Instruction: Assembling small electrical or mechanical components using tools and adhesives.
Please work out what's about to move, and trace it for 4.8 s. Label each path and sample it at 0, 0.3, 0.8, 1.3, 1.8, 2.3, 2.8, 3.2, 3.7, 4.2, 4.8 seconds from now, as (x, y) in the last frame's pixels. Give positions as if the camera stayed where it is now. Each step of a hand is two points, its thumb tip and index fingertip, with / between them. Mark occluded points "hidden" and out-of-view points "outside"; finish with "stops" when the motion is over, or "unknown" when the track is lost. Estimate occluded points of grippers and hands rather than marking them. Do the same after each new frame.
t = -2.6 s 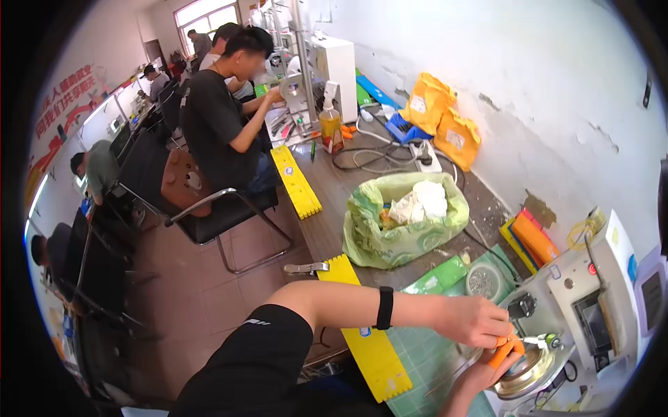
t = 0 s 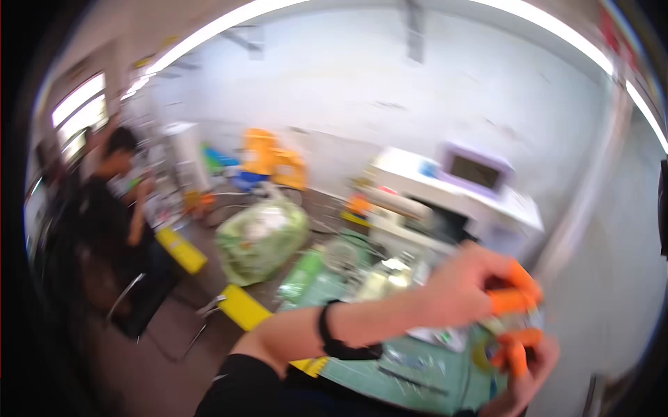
bundle of clear fishing line: (574, 214) (565, 212) hidden hidden hidden hidden (575, 226) (575, 217) (544, 276) stops
left hand: (533, 314)/(533, 308) (526, 294)/(530, 289) (533, 294)/(536, 287) (531, 287)/(533, 283) (527, 289)/(528, 282) (519, 308)/(523, 300) (509, 314)/(516, 301) (508, 315)/(518, 306) (488, 343)/(497, 333) (502, 289)/(484, 280) (458, 370)/(469, 356)
right hand: (511, 341)/(501, 336) (546, 360)/(536, 354) (489, 323)/(474, 318) (518, 335)/(506, 339) (498, 342)/(489, 346) (489, 351)/(473, 361) (480, 379)/(469, 382) (494, 372)/(476, 376) (512, 372)/(492, 383) (512, 377)/(495, 383) (468, 378)/(489, 339)

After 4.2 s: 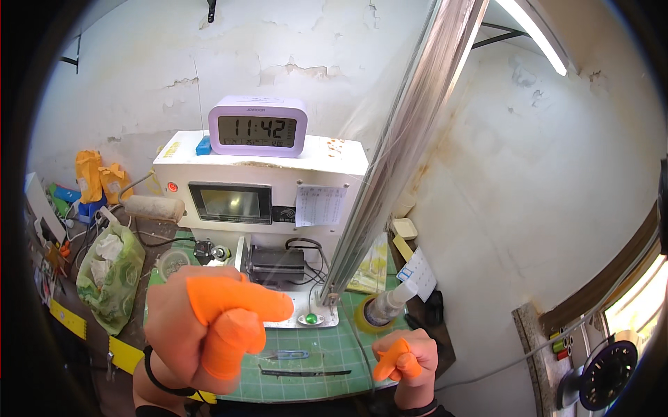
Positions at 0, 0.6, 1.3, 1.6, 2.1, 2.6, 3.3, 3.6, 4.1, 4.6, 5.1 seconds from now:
left hand: (236, 323)/(239, 294) (311, 378)/(313, 363) (179, 386)/(178, 372) (143, 315)/(140, 289) (193, 295)/(194, 285) (181, 284)/(184, 279) (163, 295)/(171, 281) (179, 291)/(185, 283) (186, 287)/(191, 273) stops
right hand: (394, 362)/(380, 368) outside/(272, 381) (298, 352)/(307, 344) (285, 275)/(284, 269) (259, 288)/(258, 279) (274, 289)/(275, 278) (284, 295)/(285, 288) (302, 293)/(309, 290) (346, 290)/(348, 281) (355, 290)/(357, 281) (368, 286)/(373, 282)

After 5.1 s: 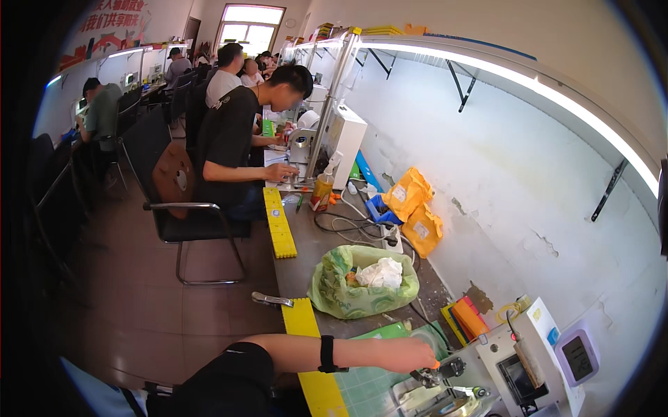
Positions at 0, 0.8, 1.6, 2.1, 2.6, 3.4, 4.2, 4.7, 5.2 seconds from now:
left hand: (421, 366)/(431, 365) (426, 367)/(429, 365) (427, 366)/(430, 364) (408, 354)/(427, 355) (407, 346)/(424, 346) (414, 357)/(434, 359) (401, 344)/(408, 345) (371, 362)/(394, 354) (436, 347)/(440, 343)

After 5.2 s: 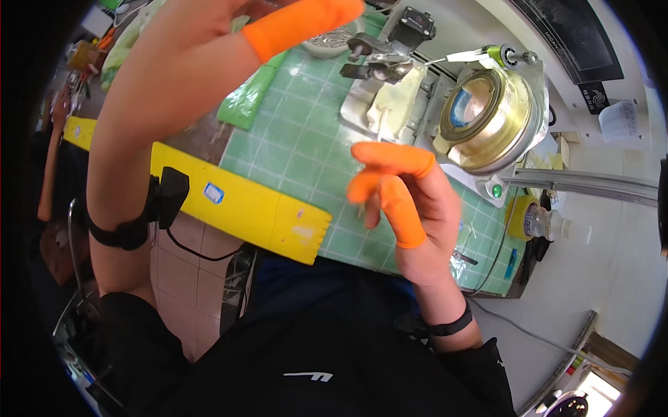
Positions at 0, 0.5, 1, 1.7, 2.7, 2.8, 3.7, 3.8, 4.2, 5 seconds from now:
wooden swab stick with white tip: (380, 127) (380, 127) (380, 127) (380, 127) hidden hidden (395, 147) (399, 149) (439, 167) (399, 180)
left hand: (327, 4)/outside (476, 37)/(445, 38) (495, 22)/(504, 24) (418, 55)/(428, 53) (424, 73)/(426, 69) (416, 75)/(415, 70) (359, 180)/(373, 173) (358, 184)/(368, 174) (355, 182)/(364, 172) (389, 203)/(382, 195)
right hand: (370, 186)/(358, 156) (408, 94)/(420, 77) (426, 86)/(428, 78) (426, 85)/(421, 70) (434, 92)/(434, 77) (430, 96)/(430, 81) (384, 164)/(390, 132) (392, 177)/(395, 144) (430, 242)/(432, 201) (496, 212)/(510, 183)

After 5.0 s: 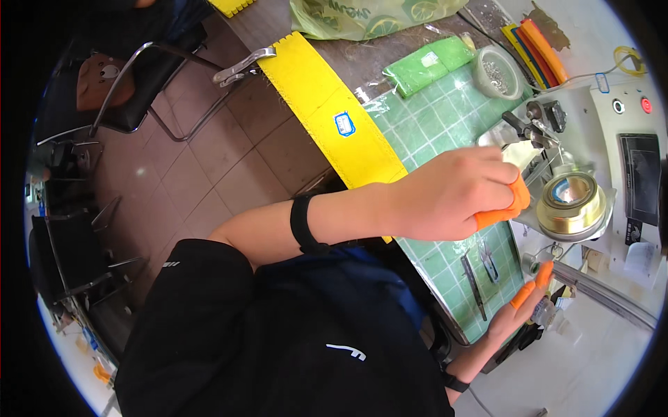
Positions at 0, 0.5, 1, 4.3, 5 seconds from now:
wooden swab stick with white tip: (501, 206) (479, 203) stops
left hand: (503, 216)/(505, 207) (541, 92)/(542, 94) (550, 102)/(546, 94) (512, 85)/(523, 85) (543, 109)/(549, 110)
right hand: (527, 280)/(546, 266) (522, 310)/(532, 297) (528, 310)/(536, 296) unknown

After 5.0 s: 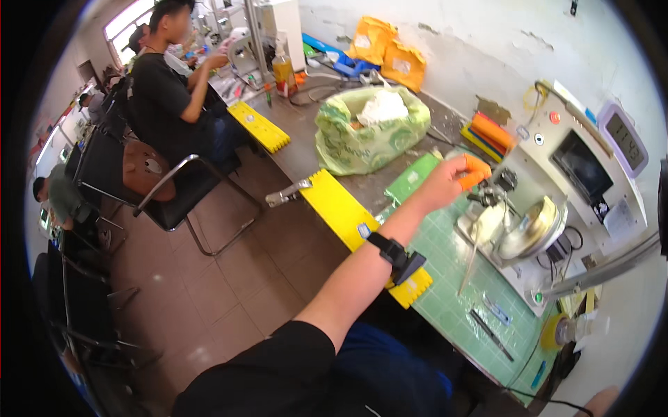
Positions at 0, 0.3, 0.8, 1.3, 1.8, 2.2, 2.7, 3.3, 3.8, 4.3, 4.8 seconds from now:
blue thread snips: (497, 311) (497, 311) (497, 311) (497, 311) (497, 311) (502, 322) (512, 326) (488, 308) (492, 208) stops
left hand: (481, 175)/(487, 173) (456, 168)/(466, 164) (454, 166)/(464, 161) (448, 158)/(458, 150) (438, 154)/(447, 145) (440, 150)/(448, 143) (472, 183)/(481, 172) (494, 194)/(495, 190) (503, 185)/(503, 187) (499, 181)/(500, 183) (496, 175)/(500, 177)

